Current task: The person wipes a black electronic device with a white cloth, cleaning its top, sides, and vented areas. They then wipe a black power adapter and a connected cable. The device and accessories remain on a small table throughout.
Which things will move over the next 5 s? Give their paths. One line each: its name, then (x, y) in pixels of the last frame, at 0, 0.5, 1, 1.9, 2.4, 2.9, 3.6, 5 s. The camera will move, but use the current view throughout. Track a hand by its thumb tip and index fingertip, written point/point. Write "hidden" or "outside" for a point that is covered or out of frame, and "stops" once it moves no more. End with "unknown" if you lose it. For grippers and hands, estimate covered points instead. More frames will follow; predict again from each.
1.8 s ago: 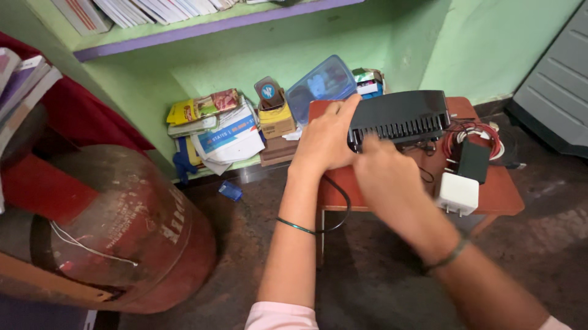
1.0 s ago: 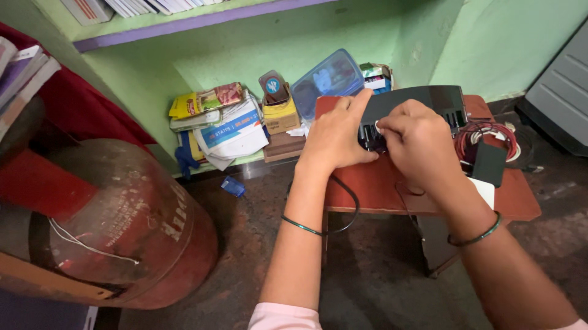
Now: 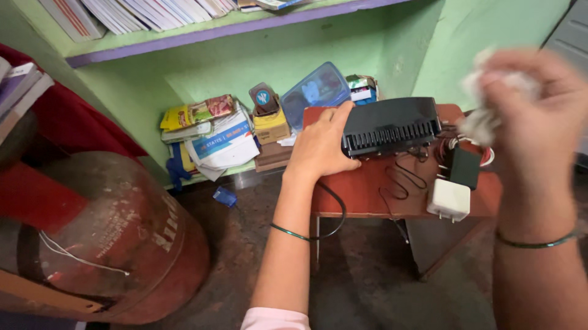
black vented electronic device: (390, 126) (381, 128) (383, 126) (385, 129) (395, 129) (396, 125) (398, 123) (372, 133)
white cloth: (492, 96) (407, 130) (368, 142) (399, 142) (379, 138) (361, 135) hidden hidden
left hand: (355, 165)/(349, 100) (359, 167)/(353, 100) (357, 169)/(350, 105) (357, 169)/(351, 102) (352, 147)/(353, 101) (359, 166)/(351, 101) (359, 169)/(352, 103) (331, 182)/(340, 135)
right hand: (488, 78)/(491, 67) (399, 122)/(399, 104) (364, 140)/(364, 137) (392, 137)/(395, 120) (355, 159)/(351, 128) (365, 147)/(361, 142) (385, 147)/(379, 143) (354, 162)/(358, 140)

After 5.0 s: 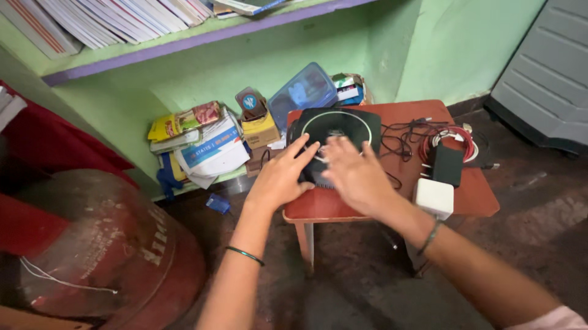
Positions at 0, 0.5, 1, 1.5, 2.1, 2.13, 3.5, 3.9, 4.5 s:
black vented electronic device: (335, 142) (331, 146) (336, 149) (341, 155) stops
white cloth: hidden (404, 145) (422, 101) (397, 139) (355, 113) (368, 103) (355, 138) (416, 110) (396, 104)
black power adapter with cable: (447, 166) (447, 166) (439, 168) (414, 166) (425, 156) (425, 155) (371, 155) (401, 160) (411, 142)
left hand: (309, 190)/(314, 142) (324, 180)/(314, 134) (348, 161)/(333, 121) (387, 143)/(374, 103) (333, 121)/(362, 100) (340, 121)/(368, 101) (345, 121)/(348, 106) (321, 115)/(335, 104) (303, 103)/(314, 84)
right hand: (330, 169)/(332, 147) (396, 108)/(398, 103) (413, 110)/(415, 96) (392, 127)/(383, 108) (360, 124)/(358, 106) (370, 116)/(365, 104) (366, 145)/(356, 131) (432, 95)/(434, 93) (400, 115)/(401, 105)

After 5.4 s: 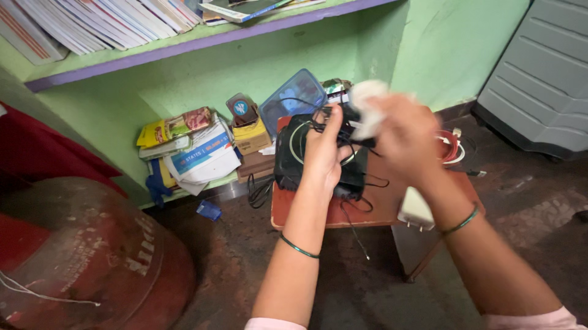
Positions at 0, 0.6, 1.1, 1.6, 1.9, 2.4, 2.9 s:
white cloth: (367, 105) (349, 129) (370, 128) (366, 98) (370, 119) (382, 115) (372, 103)
black power adapter with cable: (354, 128) (312, 99) (277, 85) (371, 173) (319, 127) (243, 99) (373, 191)
left hand: (337, 112)/(344, 108) (276, 105)/(296, 93) (243, 101)/(264, 81) (373, 135)/(380, 137) (301, 96)/(306, 96) (210, 95)/(227, 93) (382, 161)/(389, 136)
right hand: (384, 124)/(371, 103) (351, 154)/(351, 139) (388, 127)/(378, 130) (381, 112)/(378, 102) (385, 118)/(381, 112) (398, 108)/(403, 103) (372, 132)/(365, 119)

